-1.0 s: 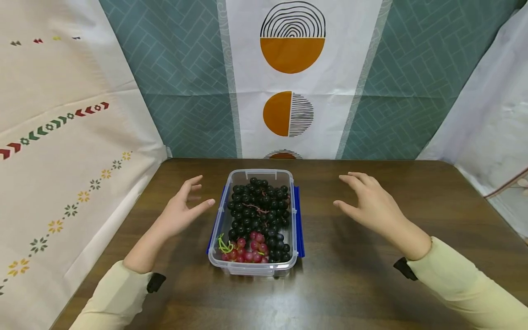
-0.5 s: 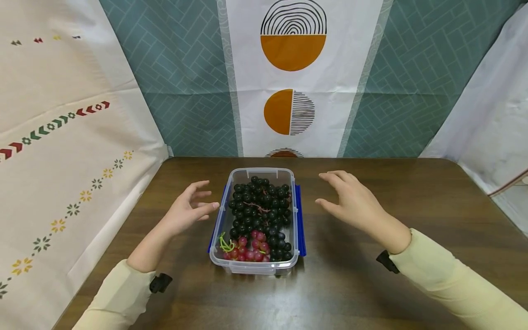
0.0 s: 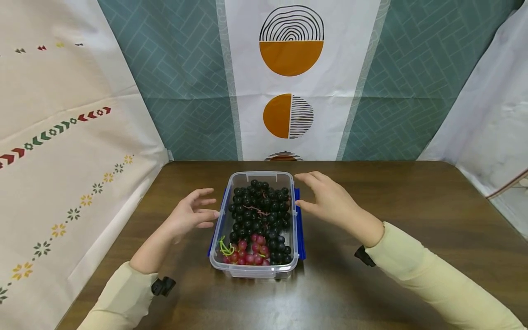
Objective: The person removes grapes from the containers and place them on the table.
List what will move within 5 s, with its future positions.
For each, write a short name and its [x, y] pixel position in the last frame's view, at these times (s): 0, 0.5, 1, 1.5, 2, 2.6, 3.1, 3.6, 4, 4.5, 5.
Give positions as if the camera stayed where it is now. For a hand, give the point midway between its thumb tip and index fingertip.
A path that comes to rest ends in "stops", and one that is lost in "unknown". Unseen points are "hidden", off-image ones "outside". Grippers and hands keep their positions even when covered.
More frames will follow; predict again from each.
left hand: [212, 201] [214, 208] [215, 209] [216, 210] [217, 210] stops
right hand: [294, 190] [279, 192] [268, 196] [266, 196] [267, 199] [267, 197] [267, 194] [266, 193] [265, 191] [267, 188] [265, 185]

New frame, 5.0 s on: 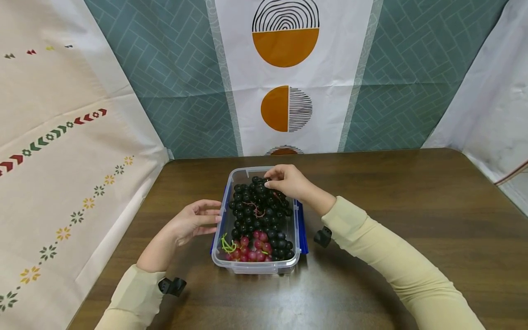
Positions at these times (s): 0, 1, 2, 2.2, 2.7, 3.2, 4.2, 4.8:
glossy black grape bunch: [270, 192] [269, 191] [267, 186] [267, 185] [267, 177] [272, 172] [328, 157] [360, 151]
right hand: [263, 181] [266, 174] [270, 165] [271, 164] [271, 153] [281, 144] [340, 128] [377, 125]

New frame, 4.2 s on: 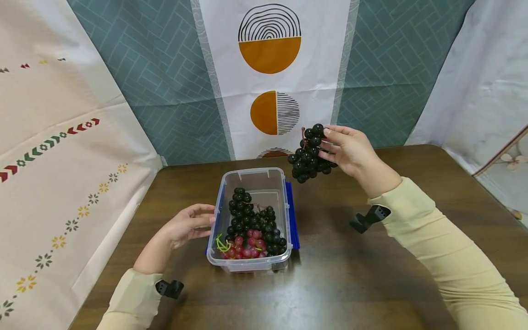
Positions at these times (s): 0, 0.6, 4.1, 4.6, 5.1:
glossy black grape bunch: [312, 156] [341, 148] [376, 202] stops
right hand: [322, 129] [356, 124] [404, 197] unknown

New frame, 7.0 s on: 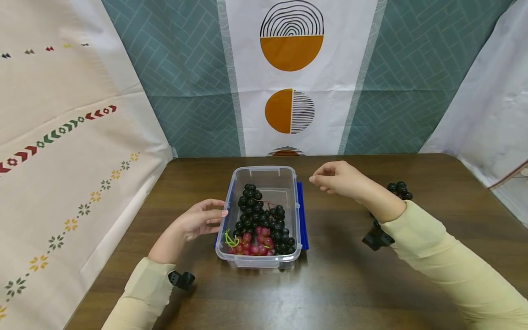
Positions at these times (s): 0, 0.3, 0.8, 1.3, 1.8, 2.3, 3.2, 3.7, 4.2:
right hand: [309, 180] [295, 180] [275, 186] [265, 199] [269, 211] [267, 209] [263, 201] [262, 198] [267, 195]

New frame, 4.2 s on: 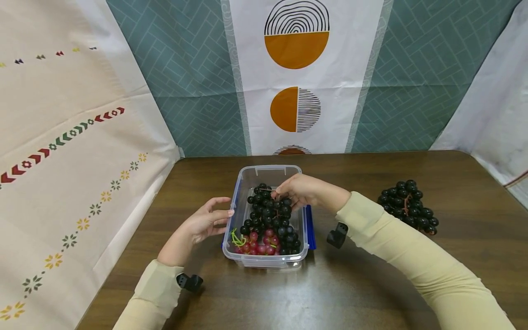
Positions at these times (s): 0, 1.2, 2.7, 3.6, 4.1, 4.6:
blue-black grape bunch: [280, 220] [276, 212] [298, 190] [347, 185] [362, 193] [366, 203]
right hand: [272, 194] [278, 185] [309, 159] [358, 153] [371, 163] [372, 174]

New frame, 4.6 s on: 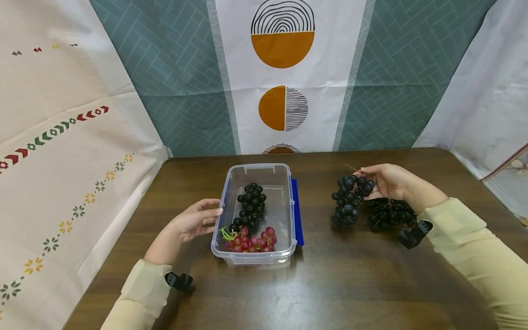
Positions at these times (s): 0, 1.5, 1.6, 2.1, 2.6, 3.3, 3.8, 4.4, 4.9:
blue-black grape bunch: [351, 198] [337, 198] [337, 198] [339, 200] [346, 201] stops
right hand: [357, 171] [347, 173] [347, 172] [346, 168] [347, 166] [341, 168] [323, 176] [294, 178] [273, 189]

